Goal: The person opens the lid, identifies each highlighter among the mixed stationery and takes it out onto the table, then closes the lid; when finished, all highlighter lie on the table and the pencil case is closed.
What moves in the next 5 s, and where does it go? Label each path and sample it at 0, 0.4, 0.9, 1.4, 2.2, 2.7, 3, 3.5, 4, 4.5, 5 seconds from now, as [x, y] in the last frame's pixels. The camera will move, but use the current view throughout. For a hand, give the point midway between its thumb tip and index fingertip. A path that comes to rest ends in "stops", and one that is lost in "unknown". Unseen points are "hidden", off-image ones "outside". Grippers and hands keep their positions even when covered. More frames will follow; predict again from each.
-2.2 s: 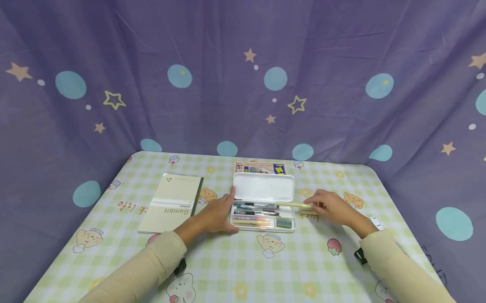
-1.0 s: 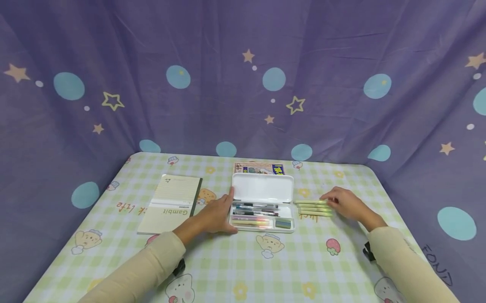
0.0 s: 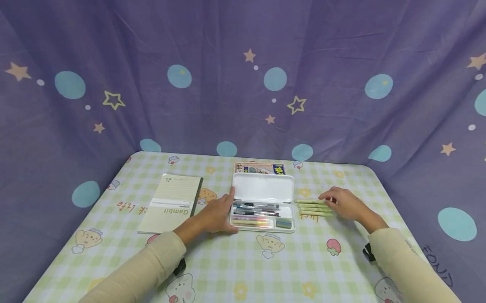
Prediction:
right hand: [316, 201] [305, 204] [291, 208] [277, 213] [262, 221] [260, 223] [260, 223] [258, 224] [258, 221] [261, 221] [262, 219]

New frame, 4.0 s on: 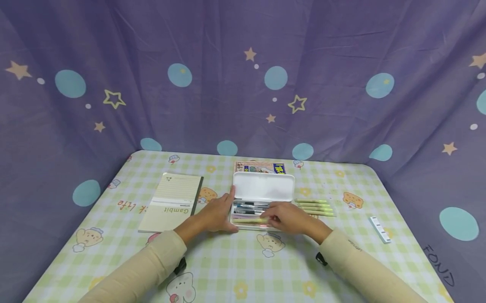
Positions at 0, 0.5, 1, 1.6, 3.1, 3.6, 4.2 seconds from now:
yellow highlighter: [253, 221] [254, 220] [255, 219] [268, 215] [318, 216] stops
right hand: [258, 220] [261, 220] [263, 218] [276, 215] [327, 218] stops

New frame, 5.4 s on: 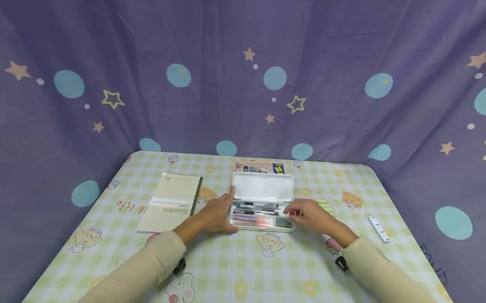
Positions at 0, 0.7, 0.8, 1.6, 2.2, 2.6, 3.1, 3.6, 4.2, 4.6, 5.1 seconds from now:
orange highlighter: [252, 223] [252, 223] [252, 223] [252, 223] [252, 223] [252, 223] [252, 223] [254, 223] [273, 214] [286, 209] [305, 202]
right hand: [281, 216] [262, 223] [261, 224] [258, 228] [259, 228] [259, 226] [260, 226] [264, 224] [278, 215] [294, 210] [311, 205]

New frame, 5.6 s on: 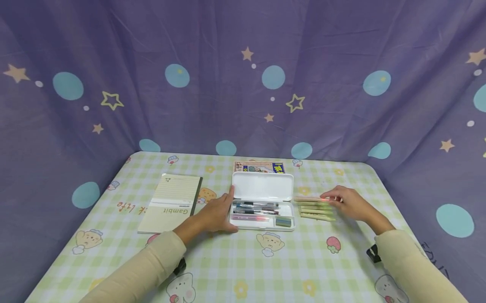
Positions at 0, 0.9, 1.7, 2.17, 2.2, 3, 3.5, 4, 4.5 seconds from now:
right hand: [320, 200] [317, 196] [315, 195] [315, 197] [315, 198] [291, 206] [271, 216] [262, 220] [260, 221]

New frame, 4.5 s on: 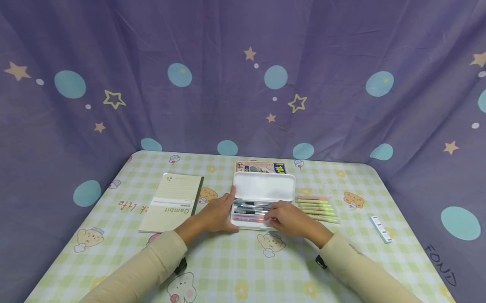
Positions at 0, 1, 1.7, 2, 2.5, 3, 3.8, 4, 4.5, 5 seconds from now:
pink highlighter: [252, 219] [252, 220] [252, 222] [254, 220] [258, 219] [274, 210] [306, 194] [311, 192] stops
right hand: [261, 222] [258, 224] [259, 221] [259, 219] [264, 217] [280, 209] [311, 194] [317, 193] stops

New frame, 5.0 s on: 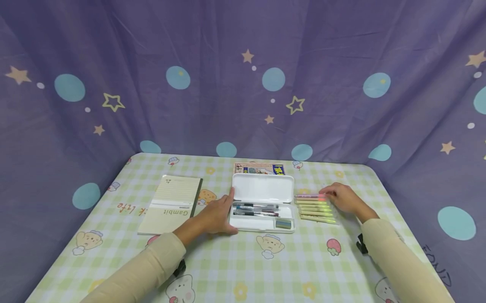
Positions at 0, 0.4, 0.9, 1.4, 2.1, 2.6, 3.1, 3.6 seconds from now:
white pencil case: [262, 205] [262, 205] [262, 205] [262, 205] [263, 204] [263, 206] [263, 211] [263, 215]
right hand: [317, 194] [318, 194] [313, 189] [296, 185] [287, 180] [288, 184] [286, 203] [283, 221]

